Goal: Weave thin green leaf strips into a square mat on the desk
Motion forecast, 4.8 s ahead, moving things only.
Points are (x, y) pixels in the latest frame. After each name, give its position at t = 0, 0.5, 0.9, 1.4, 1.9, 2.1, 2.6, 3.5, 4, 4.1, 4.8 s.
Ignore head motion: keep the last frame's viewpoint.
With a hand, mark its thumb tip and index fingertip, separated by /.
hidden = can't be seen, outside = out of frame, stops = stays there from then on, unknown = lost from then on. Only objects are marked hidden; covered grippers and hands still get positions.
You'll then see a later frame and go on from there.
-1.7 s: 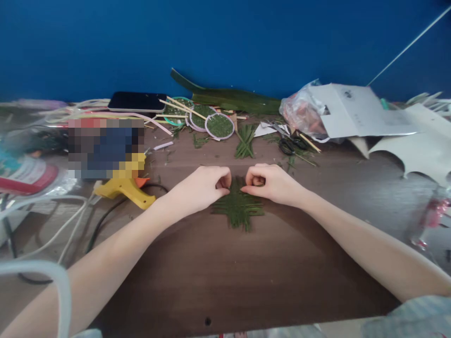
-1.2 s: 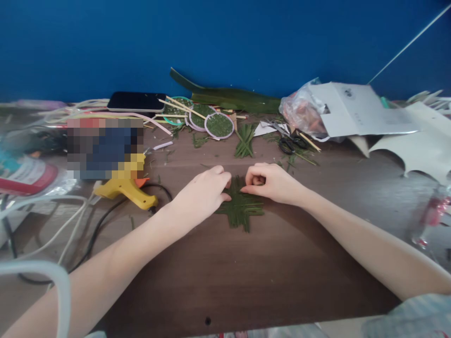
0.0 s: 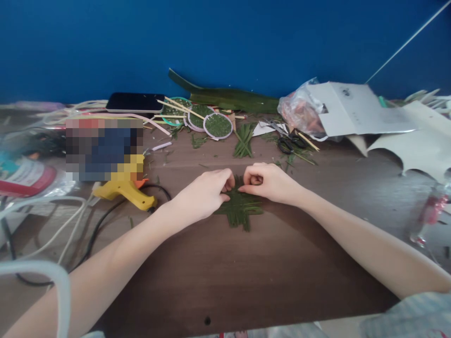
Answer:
left hand: (227, 196)/(230, 192) (229, 195)/(228, 194) (232, 187)/(230, 194) (227, 189)/(226, 196) (226, 189)/(225, 196) (226, 188)/(227, 195) (228, 190)/(228, 195) (223, 192)/(232, 195) (233, 191)/(232, 193) (232, 189)/(232, 191) (227, 185)/(237, 184)
right hand: (240, 190)/(250, 188) (240, 177)/(247, 182) (242, 183)/(230, 183) (237, 188)/(237, 186) (238, 187)/(234, 184) (237, 185)/(238, 189) (236, 192)/(239, 194) (245, 178)/(245, 174) (243, 185)/(244, 186) stops

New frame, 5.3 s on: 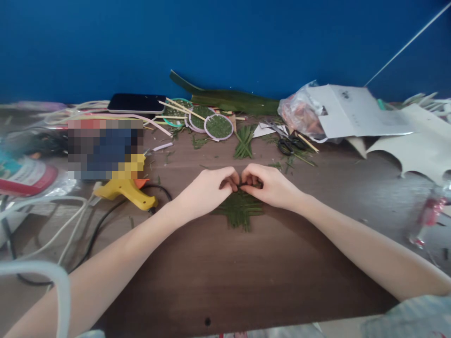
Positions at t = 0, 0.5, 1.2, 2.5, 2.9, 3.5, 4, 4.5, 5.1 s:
left hand: (228, 185)/(238, 188) (238, 191)/(237, 188) (233, 188)/(234, 191) (233, 189)/(232, 190) (233, 189)/(233, 189) (232, 188)/(232, 189) (230, 187)/(232, 189) (234, 193)/(235, 190) (230, 195)/(238, 187)
right hand: (245, 187)/(246, 185) (248, 182)/(238, 177) (243, 185)/(242, 182) (246, 186)/(240, 181) (242, 184)/(242, 184) (249, 190)/(251, 192) (252, 192)/(254, 195) (249, 192)/(248, 195) (250, 184)/(249, 181)

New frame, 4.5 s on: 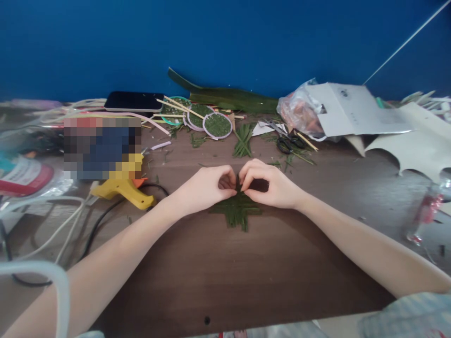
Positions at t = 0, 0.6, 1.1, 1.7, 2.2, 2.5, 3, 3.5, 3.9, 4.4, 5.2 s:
left hand: (233, 191)/(234, 189) (229, 194)/(237, 186) (230, 195)/(240, 188) (240, 190)/(240, 190) (234, 189)/(239, 189) (235, 189)/(239, 189) (245, 191)/(242, 191) (236, 187)/(238, 190) (236, 187)/(238, 190) (239, 186)/(239, 189) (240, 180)/(235, 190)
right hand: (248, 191)/(247, 194) (249, 183)/(248, 179) (251, 186)/(250, 184) (246, 177)/(245, 176) (248, 176)/(270, 183) (246, 179)/(266, 184) (245, 175)/(248, 187) (248, 184)/(247, 179) (247, 185)/(246, 180) (247, 184)/(248, 185) (244, 192)/(248, 196)

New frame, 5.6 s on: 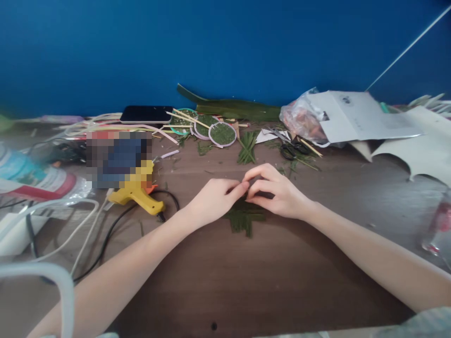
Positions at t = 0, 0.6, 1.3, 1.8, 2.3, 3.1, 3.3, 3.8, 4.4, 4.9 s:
large woven green leaf mat: (242, 210) (243, 209) (244, 209) (241, 204) (238, 214) (235, 216) stops
left hand: (249, 184)/(240, 202) (237, 198)/(242, 185) (239, 203)/(247, 199) (230, 192)/(244, 193) (244, 216)/(239, 203) (232, 187)/(224, 187) (229, 185)/(223, 185) (228, 184)/(222, 186) (216, 178)/(217, 180) (216, 176)/(215, 179)
right hand: (249, 197)/(253, 201) (247, 186)/(251, 188) (247, 185)/(249, 186) (259, 172)/(255, 171) (268, 164)/(259, 160) (262, 167)/(254, 163) (256, 172)/(245, 162) (260, 169)/(255, 166) (268, 165)/(269, 166) (273, 157)/(275, 160)

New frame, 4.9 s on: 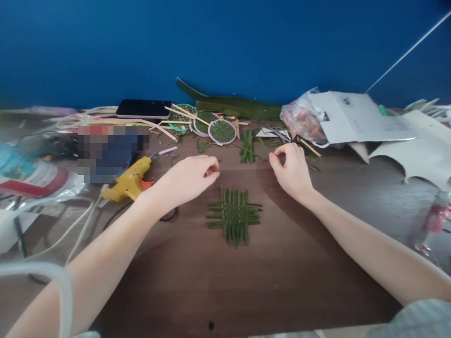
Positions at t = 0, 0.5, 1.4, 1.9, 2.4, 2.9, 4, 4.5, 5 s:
thin green leaf strip: (264, 158) (238, 173) (238, 171) (250, 192) (241, 186) (238, 196) hidden hidden hidden
left hand: (216, 174)/(215, 177) (223, 158)/(224, 168) (223, 197)/(215, 183) (226, 203)/(221, 188) (227, 203)/(221, 188) (227, 204)/(221, 188) (222, 209)/(222, 196) (225, 209)/(223, 197) (227, 207)/(226, 198)
right hand: (273, 156)/(275, 160) (253, 179)/(256, 184) (256, 179)/(258, 184) (253, 184)/(258, 190) (253, 187)/(261, 194) (248, 196)/(257, 201) (250, 203)/(257, 207) (242, 207)/(257, 206) (238, 213)/(257, 204)

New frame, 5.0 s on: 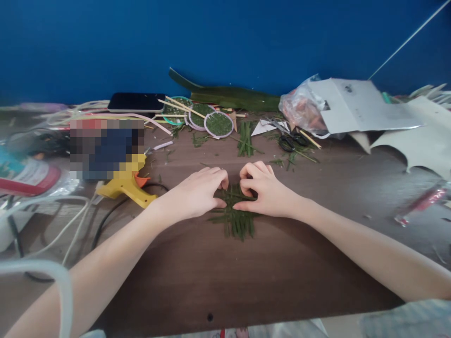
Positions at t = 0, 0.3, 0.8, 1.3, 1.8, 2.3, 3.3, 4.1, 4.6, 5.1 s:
left hand: (224, 201)/(222, 192) (225, 202)/(223, 193) (222, 201)/(223, 193) (222, 203)/(221, 194) (221, 203)/(222, 194) (222, 204)/(222, 193) (222, 200)/(225, 192) (219, 191)/(229, 195) (218, 189)/(228, 192) (222, 191)/(226, 195)
right hand: (235, 207)/(254, 198) (235, 207)/(254, 198) (236, 207)/(254, 198) (233, 203)/(254, 199) (231, 206)/(253, 199) (234, 201)/(254, 198) (237, 196)/(250, 195) (238, 196)/(251, 195) (237, 195)/(251, 194) (235, 183)/(251, 188)

